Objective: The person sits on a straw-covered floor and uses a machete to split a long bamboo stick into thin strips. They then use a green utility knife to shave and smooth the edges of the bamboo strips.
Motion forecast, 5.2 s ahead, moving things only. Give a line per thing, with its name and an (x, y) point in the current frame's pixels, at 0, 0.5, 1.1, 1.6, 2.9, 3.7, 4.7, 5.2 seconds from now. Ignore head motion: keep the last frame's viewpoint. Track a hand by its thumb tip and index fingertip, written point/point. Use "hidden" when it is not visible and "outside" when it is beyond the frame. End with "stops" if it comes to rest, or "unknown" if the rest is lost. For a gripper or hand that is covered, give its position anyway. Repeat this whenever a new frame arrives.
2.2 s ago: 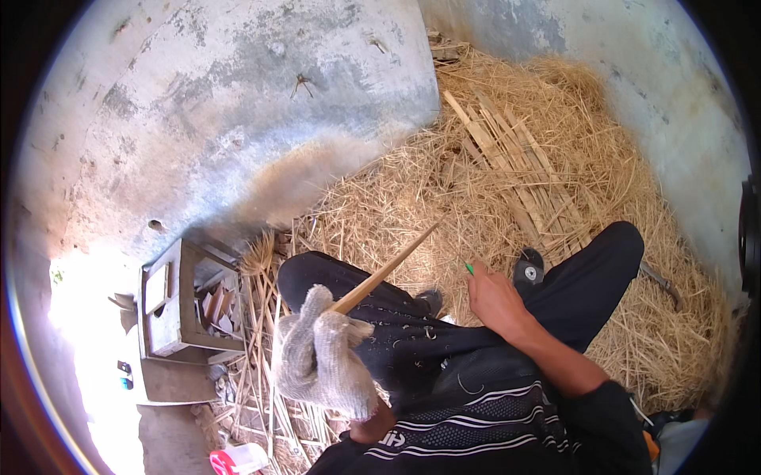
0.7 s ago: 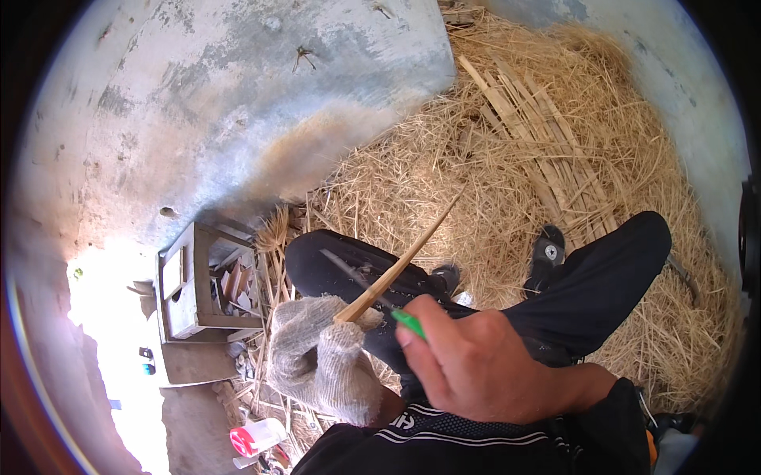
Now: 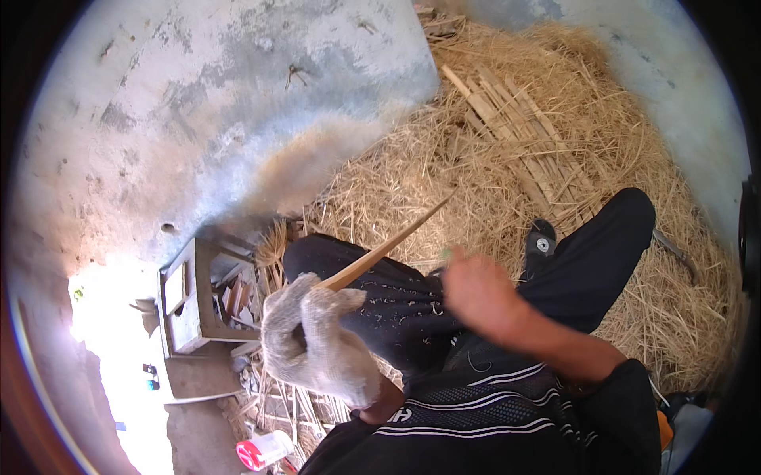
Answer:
long thin bamboo strip: (386, 247) (398, 238) (403, 235) (404, 243) (426, 233) (423, 224) (392, 211) (389, 207)
green-handled knife: (446, 254) (373, 302) (401, 280) (400, 271) (458, 235) (416, 235) (469, 230) (403, 237)
left hand: (330, 296)/(323, 287) (340, 288)/(330, 277) (348, 288)/(330, 280) (347, 276)/(333, 273) (348, 257)/(343, 254) (332, 268)/(327, 254) (282, 280)/(275, 246) (271, 272)/(283, 244)
right hand: (454, 288)/(459, 276) (388, 325)/(406, 317) (407, 300)/(425, 294) (410, 287)/(428, 286) (468, 256)/(479, 253) (426, 252)/(438, 248) (457, 238)/(462, 233) (416, 240)/(426, 237)

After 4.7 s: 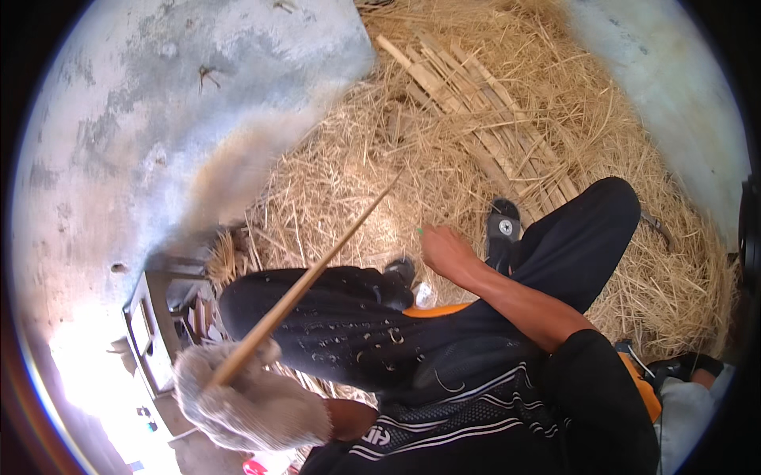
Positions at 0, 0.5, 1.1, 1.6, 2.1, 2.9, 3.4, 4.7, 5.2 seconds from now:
long thin bamboo strip: (312, 275) (307, 270) (302, 266) (304, 268) (316, 268) (330, 279) (308, 291) (301, 277) (293, 276)
green-handled knife: (420, 232) (340, 270) (343, 254) (342, 250) (410, 205) (364, 245) (401, 210) (396, 210) (396, 207)
left hand: (209, 406)/(190, 357) (195, 401)/(197, 350) (194, 400)/(180, 354) (190, 394)/(194, 354) (186, 391)/(198, 347) (214, 406)/(226, 358) (200, 387)/(202, 342) (190, 375)/(191, 347) (189, 373)/(190, 348)
right hand: (407, 243)/(413, 236) (356, 273)/(368, 264) (349, 272)/(358, 260) (371, 253)/(370, 240) (408, 212)/(416, 207) (369, 257)/(379, 248) (406, 221)/(411, 217) (395, 219)/(401, 215) (395, 218)/(403, 213)

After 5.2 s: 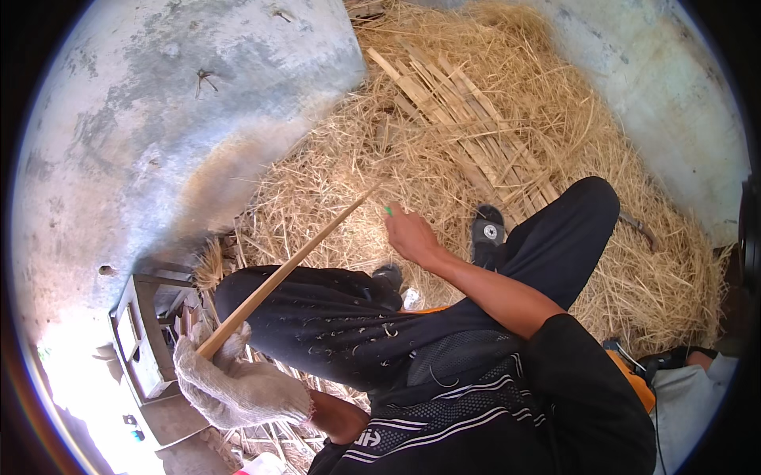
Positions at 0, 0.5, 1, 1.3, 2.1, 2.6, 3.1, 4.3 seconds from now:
long thin bamboo strip: (294, 261) (293, 264) (304, 277) (307, 277) (309, 277) (291, 285) (296, 288) (291, 292)
green-handled knife: (388, 210) (401, 201) (353, 257) (373, 233) (433, 223) (324, 295) (313, 296) (345, 281)
left hand: (183, 354)/(185, 331) (185, 354)/(188, 329) (202, 371)/(208, 334) (208, 372)/(212, 335) (209, 373)/(212, 329) (211, 381)/(210, 339) (207, 367)/(208, 338) (222, 386)/(243, 359)
right hand: (387, 221)/(394, 216) (402, 219)/(407, 208) (358, 273)/(367, 268) (377, 253)/(379, 244) (425, 235)/(426, 225) (338, 307)/(338, 287) (336, 311)/(343, 296) (360, 286)/(355, 267)

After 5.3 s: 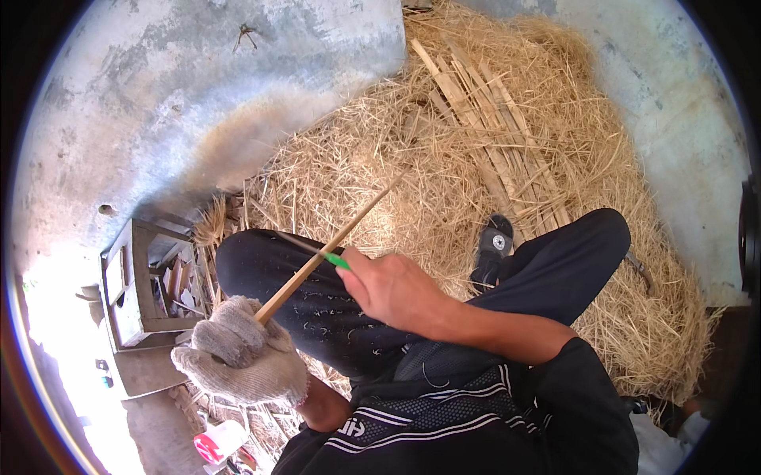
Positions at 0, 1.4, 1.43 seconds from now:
long thin bamboo strip: (327, 249) (344, 248) (341, 245)
green-handled knife: (327, 256) (388, 229) (380, 226)
right hand: (353, 266)/(361, 257) (402, 241)/(409, 238) (399, 242)/(406, 239)

